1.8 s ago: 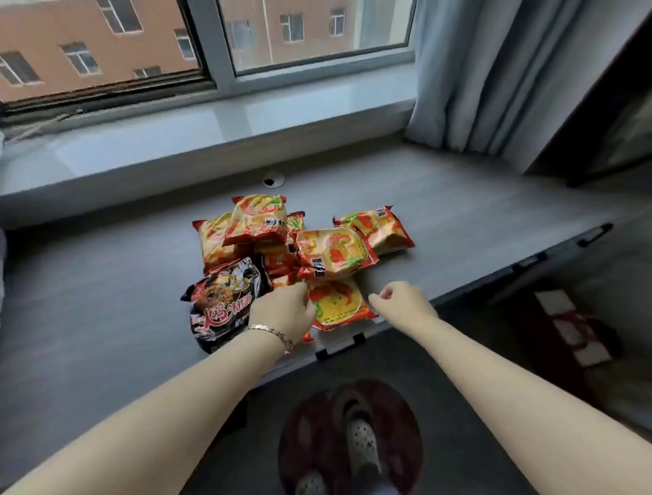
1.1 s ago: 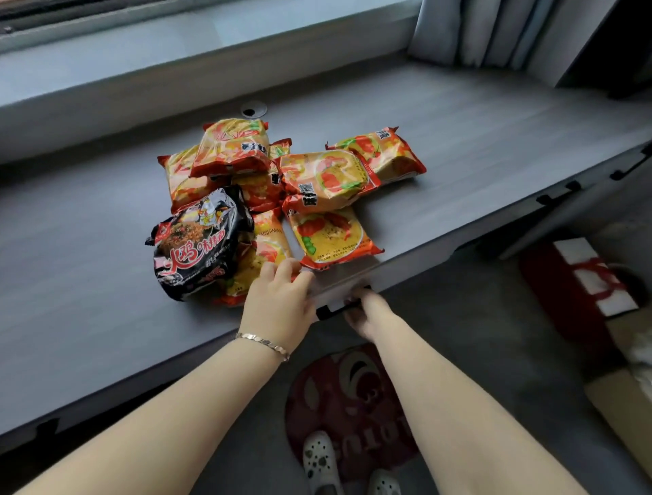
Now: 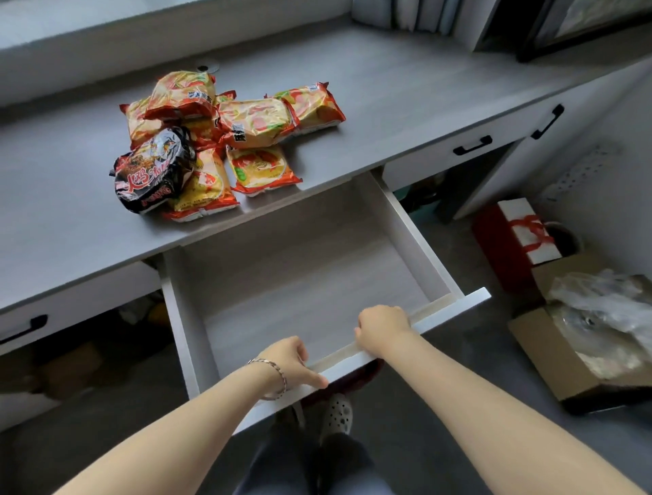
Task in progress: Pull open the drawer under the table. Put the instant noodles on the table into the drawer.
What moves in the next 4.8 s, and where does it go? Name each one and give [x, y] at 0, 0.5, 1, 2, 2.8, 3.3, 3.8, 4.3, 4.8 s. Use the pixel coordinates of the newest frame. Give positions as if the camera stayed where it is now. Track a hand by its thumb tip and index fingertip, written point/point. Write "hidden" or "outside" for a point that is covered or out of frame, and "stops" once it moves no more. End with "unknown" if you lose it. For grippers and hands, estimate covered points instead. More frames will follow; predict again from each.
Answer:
gray wooden drawer: [311, 296] [324, 311] stops
black noodle packet: [153, 169] [153, 169] [162, 165] [231, 261] [259, 324] stops
orange noodle packet: [202, 188] [202, 188] [205, 185] [238, 242] [172, 134] [172, 134] [172, 134] [172, 134] hidden
orange noodle packet: [261, 168] [261, 168] [261, 168] [261, 168] [261, 168] [253, 170] [322, 284] [317, 299] [303, 306]
orange noodle packet: [257, 120] [257, 120] [257, 120] [257, 120] [257, 120] [265, 123] [264, 182] [277, 280] [256, 285]
left hand: [330, 383]/[308, 363] [303, 335]/[302, 334] [175, 170]/[149, 133] [203, 290]/[239, 214] [256, 225]/[261, 219] [255, 150]/[266, 100] [240, 204]/[277, 174] [259, 311]/[278, 267] [242, 136]/[250, 112]
right hand: [361, 323]/[367, 326] [359, 331]/[364, 328] [222, 177]/[232, 181] [271, 295]/[324, 278] [293, 235]/[313, 224] [232, 170]/[286, 152] [297, 276]/[347, 301] [326, 287]/[347, 285] [280, 143]/[293, 137]

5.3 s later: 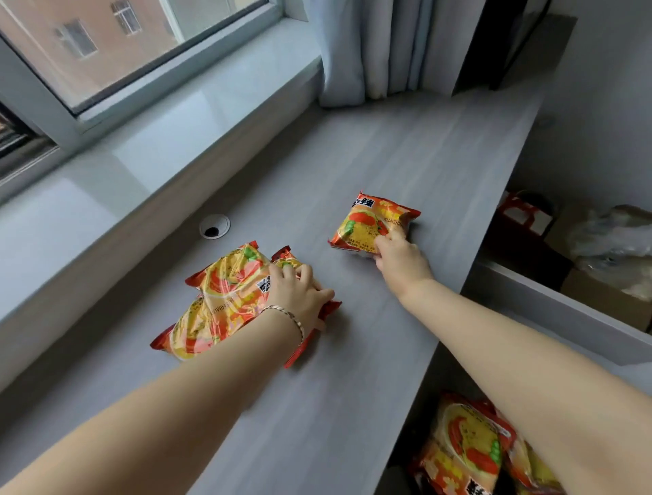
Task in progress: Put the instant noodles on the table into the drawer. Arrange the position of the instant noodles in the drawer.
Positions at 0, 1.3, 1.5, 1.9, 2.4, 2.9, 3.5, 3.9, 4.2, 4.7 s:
orange noodle packet: [373, 225] [534, 380] stops
orange noodle packet: [304, 306] [454, 384] [465, 416] [492, 468] [493, 471] stops
orange noodle packet: [236, 284] [236, 284] [236, 284] [236, 284] [249, 302] [379, 353] [547, 428] [621, 438] stops
orange noodle packet: [196, 332] [196, 332] [196, 332] [192, 329] [195, 333] [214, 327] [519, 464] outside [511, 483] [529, 463]
left hand: [325, 321]/[324, 283] [446, 324]/[430, 339] [409, 340]/[382, 332] [284, 341]/[230, 290] [246, 362]/[209, 301] [247, 360]/[222, 317] outside/[537, 452] outside outside/[406, 470] [443, 452]/[445, 442]
right hand: [383, 250]/[381, 245] [489, 389]/[475, 361] [468, 423]/[468, 396] [486, 396]/[488, 370] [252, 317]/[286, 315] [397, 361]/[399, 364] [573, 474]/[573, 482] [513, 472]/[494, 467] [534, 462]/[518, 457] [549, 459]/[543, 446]

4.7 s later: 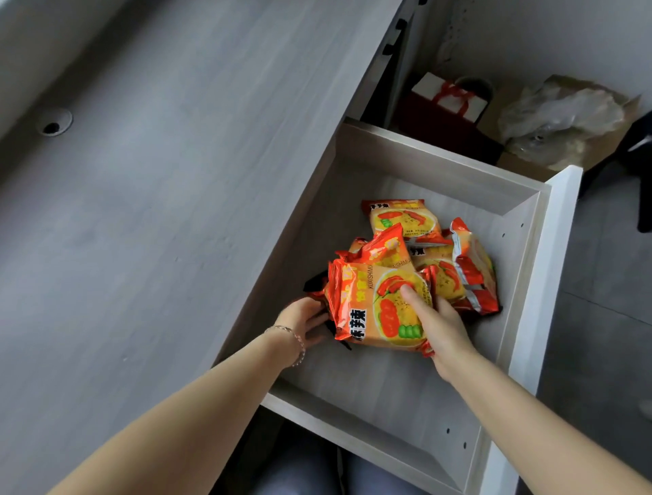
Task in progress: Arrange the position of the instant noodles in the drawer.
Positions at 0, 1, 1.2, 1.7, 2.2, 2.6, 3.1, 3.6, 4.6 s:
orange noodle packet: [440, 276] [440, 276] [440, 276] [440, 276] [440, 276] [440, 276] [440, 276] [440, 276] [426, 277]
orange noodle packet: [331, 296] [295, 347] [293, 349] [288, 363] hidden hidden hidden hidden hidden
orange noodle packet: [365, 316] [365, 316] [365, 316] [365, 316] [365, 316] [358, 280] [342, 304] [358, 379] [353, 383]
orange noodle packet: [382, 296] [381, 274] [379, 278] [307, 316] [288, 347] [289, 355] [286, 354] [287, 349] [279, 337]
left hand: [319, 307]/[326, 300] [313, 354]/[310, 319] [301, 358]/[301, 315] [271, 344]/[262, 303] [291, 333]/[296, 291] [308, 367]/[302, 318] [305, 369]/[301, 320] [308, 367]/[309, 317] [327, 349]/[321, 315]
right hand: [396, 287]/[405, 284] [346, 315]/[342, 303] [357, 300]/[407, 255] [305, 365]/[322, 292] [312, 345]/[314, 306] [357, 300]/[355, 262] [361, 333]/[343, 269] [362, 417]/[351, 343] [408, 291]/[416, 263]

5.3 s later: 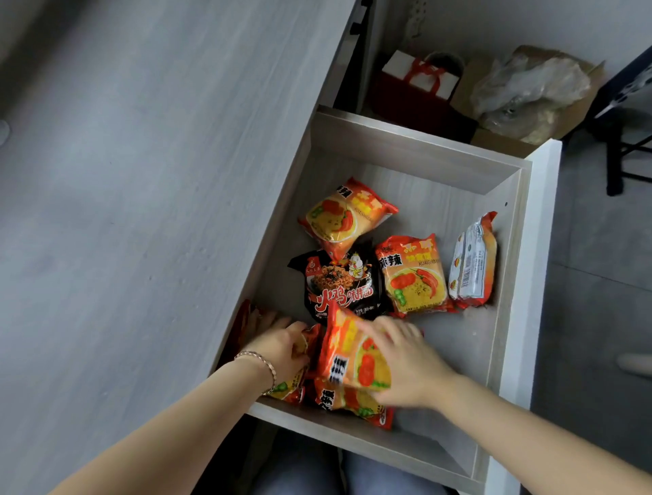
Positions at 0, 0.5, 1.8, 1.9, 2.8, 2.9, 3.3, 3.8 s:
black noodle packet: [339, 284] [339, 284] [345, 283] [351, 282] [397, 288] stops
orange noodle packet: [413, 274] [413, 274] [418, 264] [421, 256] [299, 265] [290, 268] [278, 269] [285, 269]
orange noodle packet: [359, 352] [363, 375] [357, 379] stops
orange noodle packet: [344, 217] [344, 217] [344, 217] [344, 217] [344, 217] [344, 217] [344, 217] [336, 207]
left hand: [310, 352]/[309, 322] [343, 367]/[335, 313] [330, 286]/[302, 255] [331, 290]/[305, 261] [280, 300]/[258, 261] [281, 305]/[266, 261] [289, 315]/[305, 273] [291, 309]/[298, 280]
right hand: [366, 394]/[352, 320] [356, 361]/[360, 325] [401, 290]/[450, 245] [410, 283]/[450, 248] [309, 272]/[310, 252] [307, 268]/[308, 253] [322, 259]/[316, 249] [335, 232]/[355, 243]

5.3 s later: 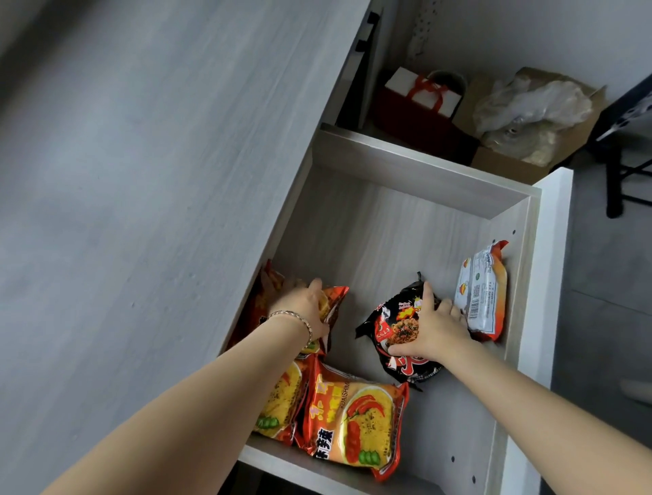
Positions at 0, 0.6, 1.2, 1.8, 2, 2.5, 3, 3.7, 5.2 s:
black noodle packet: [407, 332] [369, 238] [343, 242] [311, 243] stops
orange noodle packet: [482, 292] [482, 292] [482, 292] [482, 292] [482, 292] [472, 287] [444, 299] [368, 313] [361, 342]
left hand: [325, 325]/[318, 283] [328, 321]/[313, 280] [328, 318]/[313, 281] [338, 298]/[328, 245] [329, 285]/[323, 250] [344, 287]/[338, 258] [359, 283]/[340, 275] [355, 306]/[347, 280] [291, 322]/[316, 284]
right hand: [384, 350]/[430, 281] [368, 229]/[381, 201] [367, 239]/[395, 250] [341, 258]/[346, 247] [354, 269]/[351, 259] [465, 281]/[499, 238] [432, 301]/[446, 274] [383, 287]/[404, 276] [363, 348]/[387, 320]

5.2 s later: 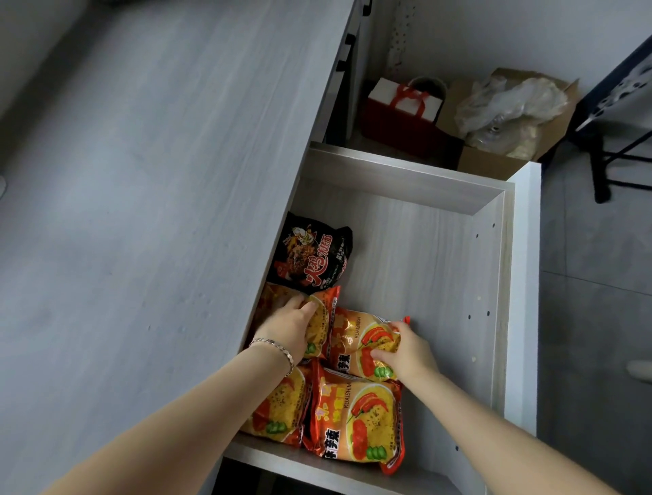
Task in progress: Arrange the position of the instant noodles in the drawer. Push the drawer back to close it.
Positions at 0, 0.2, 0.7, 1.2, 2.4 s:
orange noodle packet: [365, 345] [365, 346] [391, 353] [391, 353] hidden
left hand: [296, 331]/[317, 293] [297, 336]/[314, 298] [421, 309]/[411, 303] [533, 337]/[498, 332] [239, 281]/[253, 292]
right hand: [368, 351]/[389, 322] [374, 361]/[387, 322] [527, 282]/[533, 264] [523, 277]/[531, 278] [253, 240]/[247, 237]

